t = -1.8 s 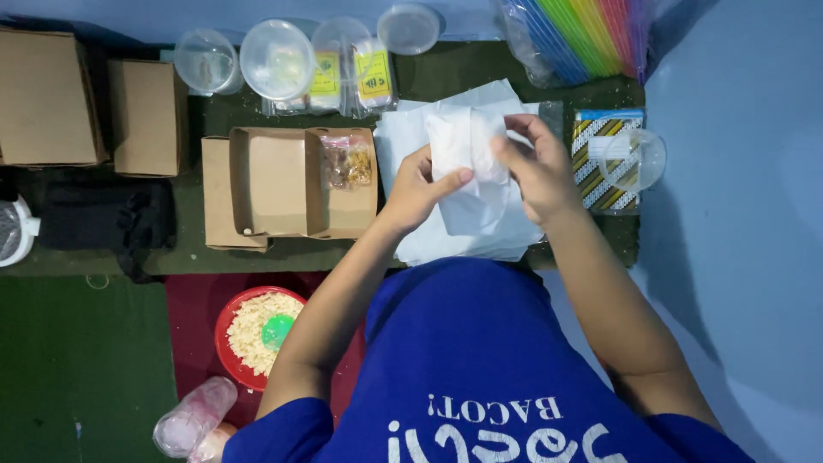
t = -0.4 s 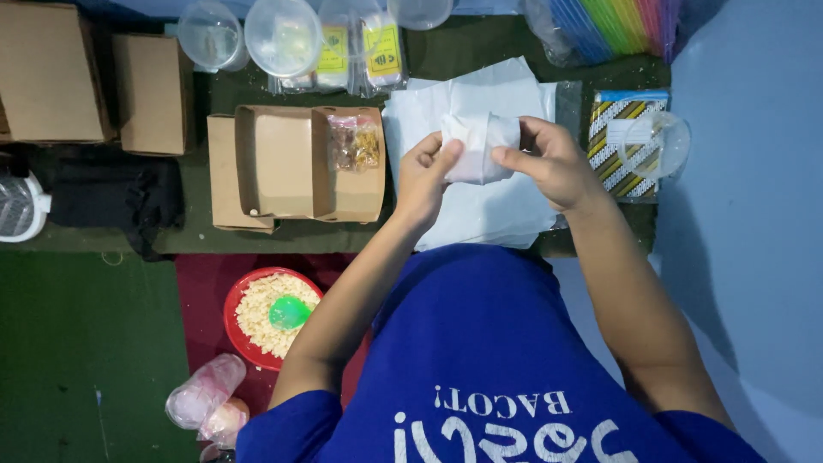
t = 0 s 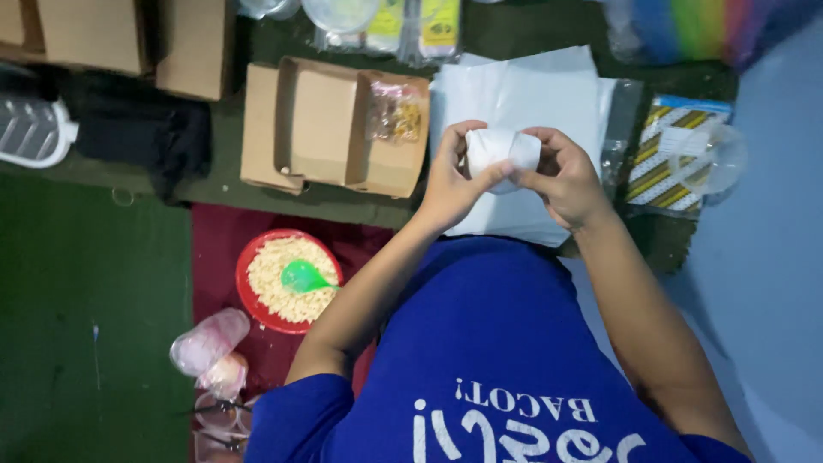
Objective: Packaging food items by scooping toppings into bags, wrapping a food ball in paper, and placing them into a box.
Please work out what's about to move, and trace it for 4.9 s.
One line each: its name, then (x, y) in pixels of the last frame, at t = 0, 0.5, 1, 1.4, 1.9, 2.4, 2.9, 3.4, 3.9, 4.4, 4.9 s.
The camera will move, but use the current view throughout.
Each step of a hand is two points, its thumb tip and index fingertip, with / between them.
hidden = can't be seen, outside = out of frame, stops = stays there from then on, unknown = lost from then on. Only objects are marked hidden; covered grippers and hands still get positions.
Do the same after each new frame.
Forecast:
food ball wrapped in white paper: (502, 156) (400, 152) (497, 157) stops
brown cardboard food box: (356, 130) (356, 130) (352, 124) (351, 124) (458, 124) (467, 121) (465, 131) stops
small clear bags of toppings: (395, 113) (395, 113) (395, 113) (395, 113) (395, 113) (395, 113) (509, 115) (506, 114) stops
left hand: (510, 167)/(481, 126) (398, 150)/(372, 124) (317, 124)/(298, 99) (264, 123)/(263, 108) (369, 121)/(370, 105) (472, 147)/(491, 115) (487, 130)/(503, 108) (485, 127)/(499, 105) (493, 146)/(498, 120) (496, 184)/(504, 113) (505, 181)/(499, 121)
right hand: (511, 176)/(523, 138) (445, 172)/(451, 157) (414, 157)/(425, 148) (415, 163)/(411, 147) (533, 165)/(532, 142) (525, 146)/(530, 131) (532, 134)/(522, 107) (528, 135)/(517, 101) (528, 132)/(522, 109) (531, 126)/(523, 97) (522, 135)/(517, 108)

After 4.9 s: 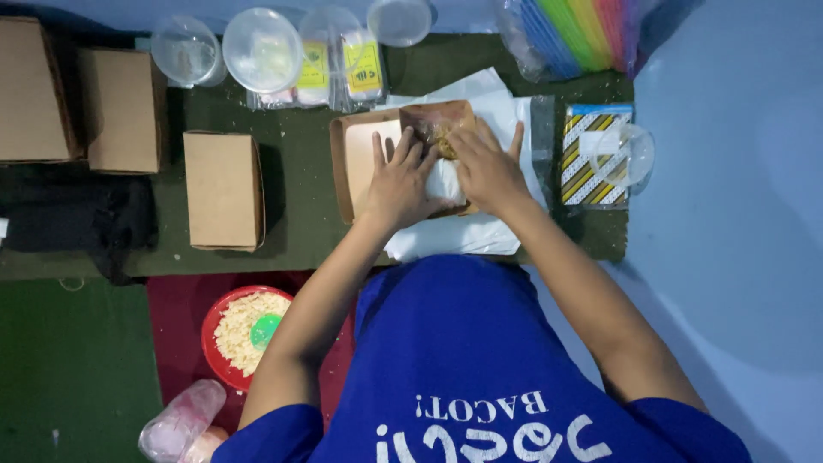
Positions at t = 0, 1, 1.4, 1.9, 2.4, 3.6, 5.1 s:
brown cardboard food box: (408, 162) (406, 163) (414, 160) (441, 147) (439, 152) (285, 192) (209, 204)
brown cardboard food box: (122, 111) (122, 111) (122, 111) (122, 111) (122, 111) (122, 111) (240, 160)
left hand: (452, 205)/(435, 152) (363, 190)/(321, 167) (386, 235)/(365, 185) (440, 213)/(456, 181) (464, 213)/(480, 180) (313, 234)/(274, 200) (260, 234)/(193, 218)
right hand: (459, 161)/(449, 138) (469, 171)/(470, 144) (482, 183)/(489, 146) (454, 212)/(463, 208) (490, 193)/(489, 176) (367, 213)/(363, 197) (315, 240)/(318, 195)

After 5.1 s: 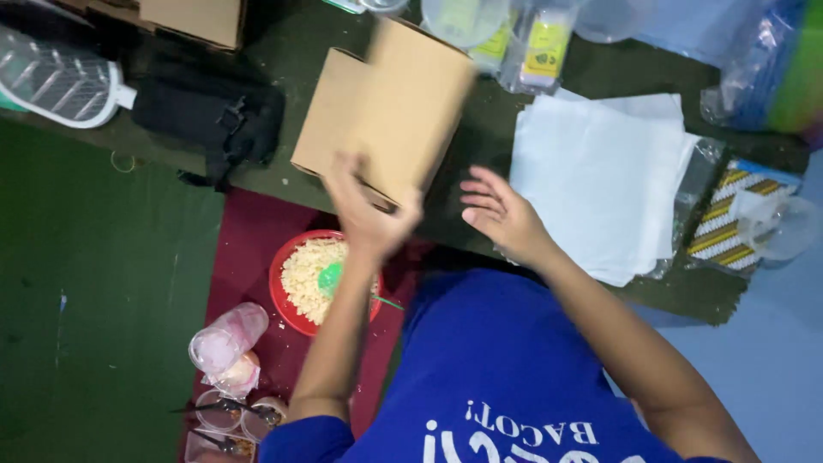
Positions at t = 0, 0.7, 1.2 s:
brown cardboard food box: (379, 148) (399, 124) (415, 128)
brown cardboard food box: (409, 111) (539, 206) (499, 179)
brown cardboard food box: (332, 113) (329, 102) (361, 106)
left hand: (412, 194)/(363, 158) (417, 167)/(435, 139) (527, 237)/(508, 172)
right hand: (464, 218)/(474, 172) (555, 223)/(560, 210) (536, 225)/(546, 195)

